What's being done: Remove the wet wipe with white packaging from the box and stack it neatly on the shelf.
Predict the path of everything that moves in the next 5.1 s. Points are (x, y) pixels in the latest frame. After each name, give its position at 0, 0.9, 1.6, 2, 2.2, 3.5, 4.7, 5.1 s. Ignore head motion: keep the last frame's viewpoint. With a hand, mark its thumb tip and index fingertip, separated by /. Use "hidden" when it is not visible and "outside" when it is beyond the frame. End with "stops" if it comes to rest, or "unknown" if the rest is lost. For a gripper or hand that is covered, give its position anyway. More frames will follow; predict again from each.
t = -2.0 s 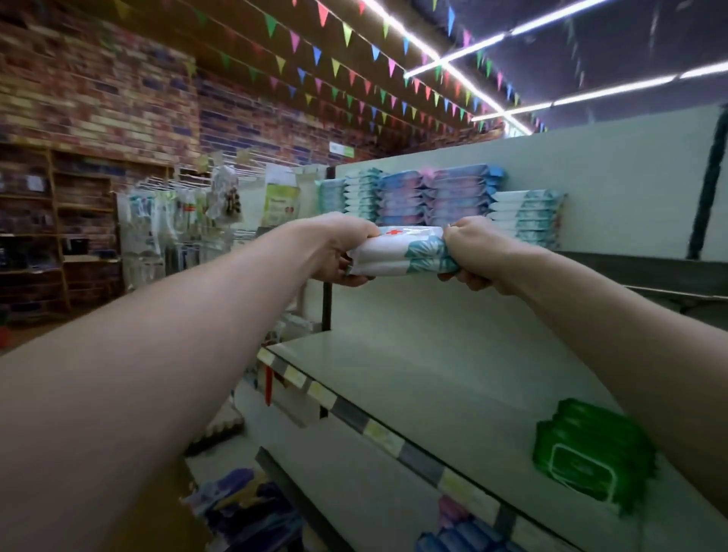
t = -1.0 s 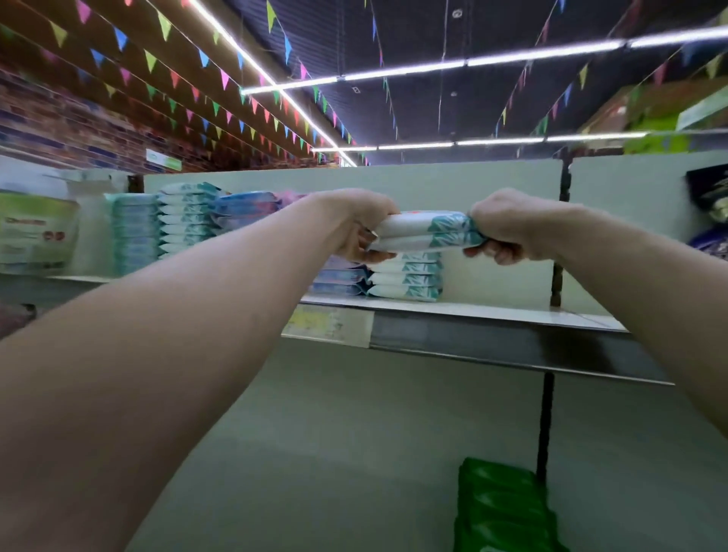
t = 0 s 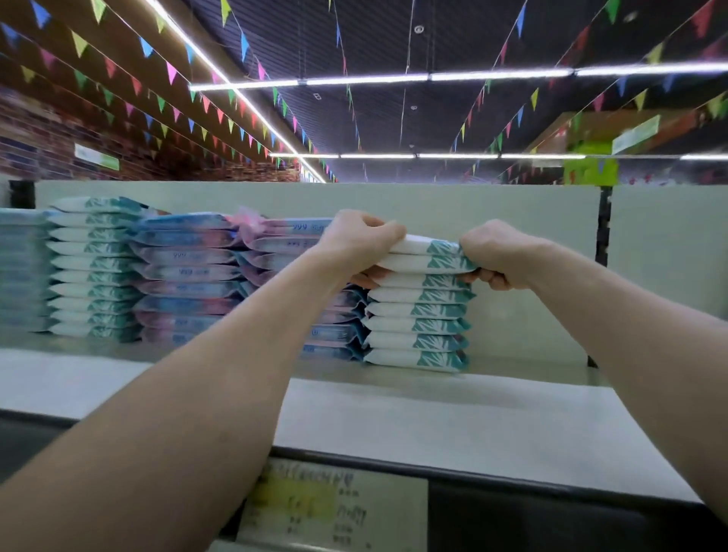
pair of white and teal wet wipe packs: (423, 255) (414, 257) (419, 259) (419, 260) (421, 259) (427, 255) (410, 283) (410, 283)
left hand: (403, 227)/(399, 240) (395, 243)/(400, 219) (405, 238)/(410, 239) (409, 254)/(412, 244) (409, 254)/(407, 247) (410, 261)/(397, 256) (341, 308)/(343, 269) (145, 323)/(162, 292)
right hand: (473, 250)/(463, 265) (442, 246)/(440, 251) (435, 259)/(432, 249) (433, 264)/(432, 262) (435, 265)/(438, 265) (447, 343)/(468, 342) (387, 319)/(395, 300) (187, 326)/(207, 302)

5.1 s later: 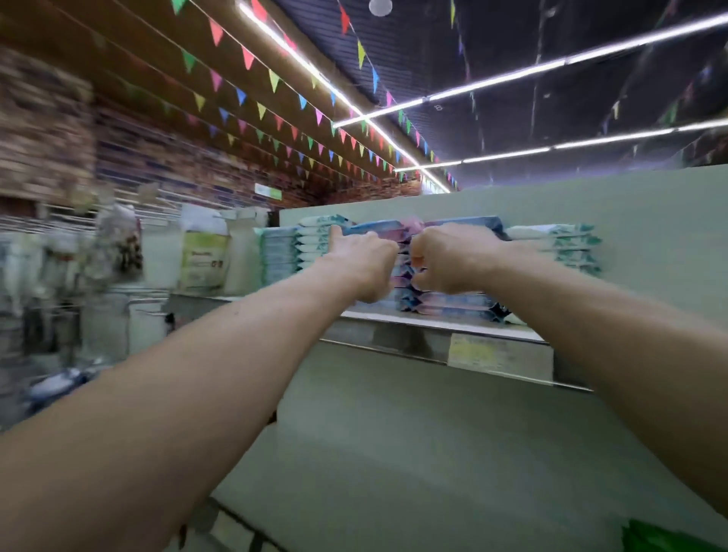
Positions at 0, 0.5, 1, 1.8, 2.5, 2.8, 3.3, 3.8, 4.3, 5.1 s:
left hand: (386, 273)/(389, 260) (197, 326)/(203, 307) unknown
right hand: (411, 272)/(416, 263) (242, 321)/(243, 308) unknown

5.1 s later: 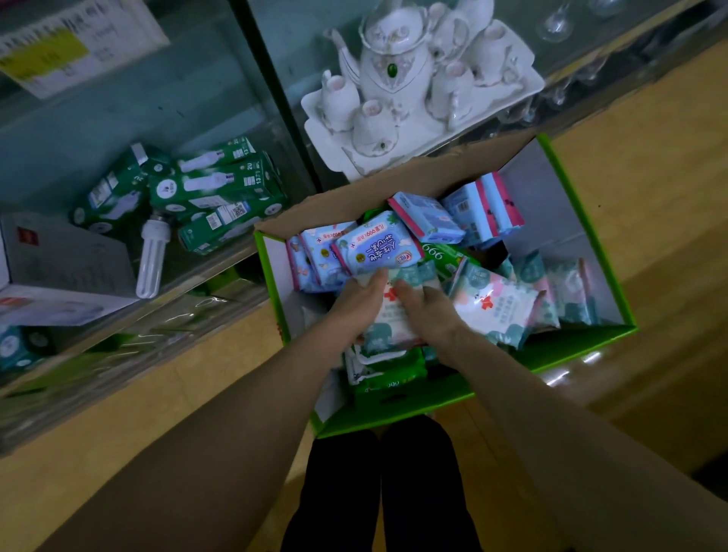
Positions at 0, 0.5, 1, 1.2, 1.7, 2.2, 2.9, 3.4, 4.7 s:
pair of white and teal wet wipe packs: (396, 305) (400, 307) (419, 280) (438, 273) (483, 256) (697, 273) hidden hidden hidden
left hand: (385, 263)/(377, 280) (408, 276)/(411, 292) (408, 261)/(399, 268) (426, 253)/(418, 261) (474, 232)/(467, 259) (684, 242)/(699, 268) unknown
right hand: (396, 275)/(406, 291) (403, 280)/(399, 299) (437, 256)/(441, 267) (451, 256)/(457, 261) (524, 229)/(532, 239) outside unknown

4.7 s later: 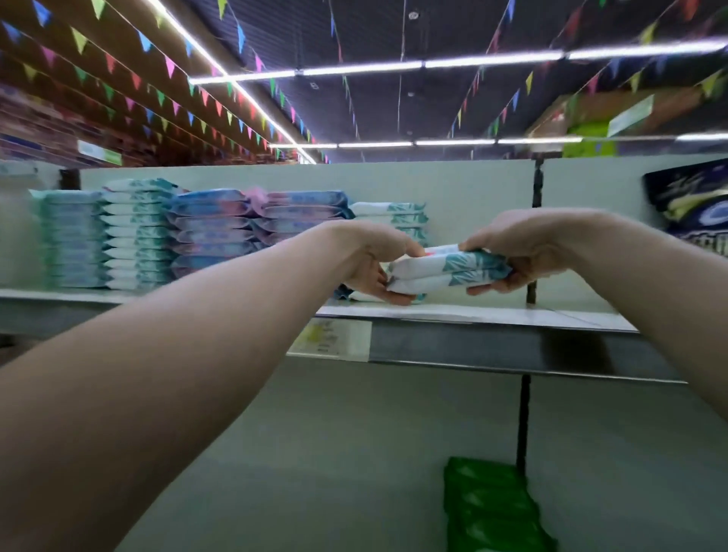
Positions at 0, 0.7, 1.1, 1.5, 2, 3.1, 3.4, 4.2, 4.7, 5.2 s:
pair of white and teal wet wipe packs: (446, 270) (493, 278) (485, 281) (473, 281) (479, 281) (477, 284) (466, 290) (466, 290) hidden hidden
left hand: (422, 266)/(405, 272) (456, 295)/(452, 284) (448, 296)/(446, 285) (430, 290)/(432, 284) (438, 295)/(446, 282) (428, 292)/(429, 285) (436, 286)/(443, 273) (286, 266)/(280, 255) outside unknown
right hand: (459, 247)/(460, 269) (493, 280)/(494, 292) (484, 307)/(482, 297) (475, 303)/(479, 289) (492, 300)/(487, 290) (488, 301)/(476, 283) (478, 296)/(467, 275) (318, 270)/(317, 256) outside unknown

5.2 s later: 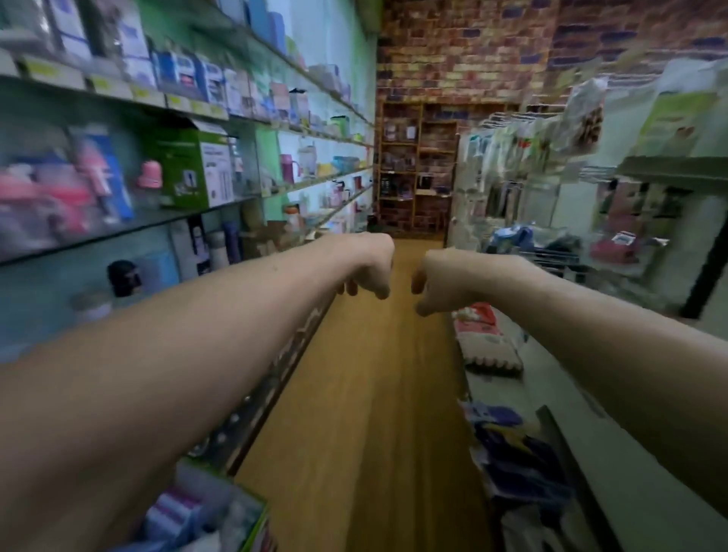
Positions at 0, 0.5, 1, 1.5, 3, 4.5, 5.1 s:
pair of white and teal wet wipe packs: hidden outside outside outside outside (185, 541) (189, 548)
left hand: (387, 291)/(382, 274) (98, 443)/(102, 433) outside outside outside (182, 549)/(186, 551) outside
right hand: (413, 309)/(412, 291) (127, 434)/(152, 418) outside outside outside (197, 506)/(196, 509) (201, 537)/(210, 520)

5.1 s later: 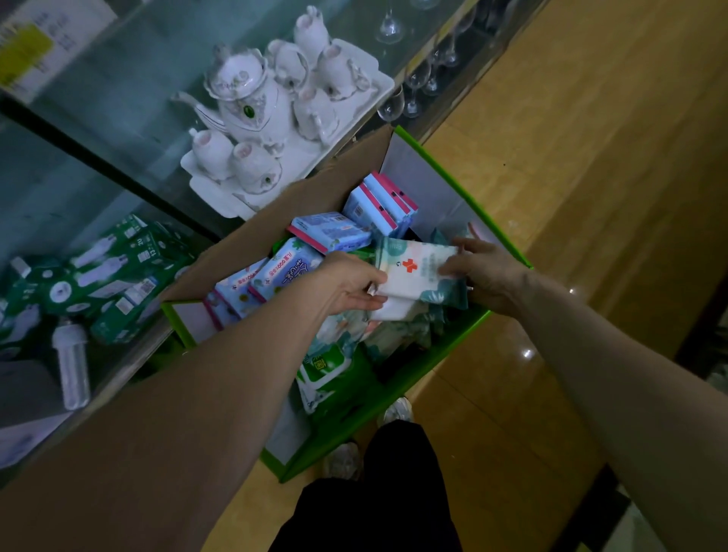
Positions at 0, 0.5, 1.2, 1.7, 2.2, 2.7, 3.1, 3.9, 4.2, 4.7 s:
pair of white and teal wet wipe packs: (416, 273) (404, 286) (397, 272) (528, 253) hidden hidden hidden hidden hidden hidden
left hand: (386, 284)/(381, 280) (394, 278)/(367, 289) (393, 233)/(373, 252) (531, 134)/(479, 203) unknown
right hand: (436, 271)/(441, 245) (427, 280)/(446, 264) (422, 254)/(421, 281) (592, 205)/(540, 257) unknown

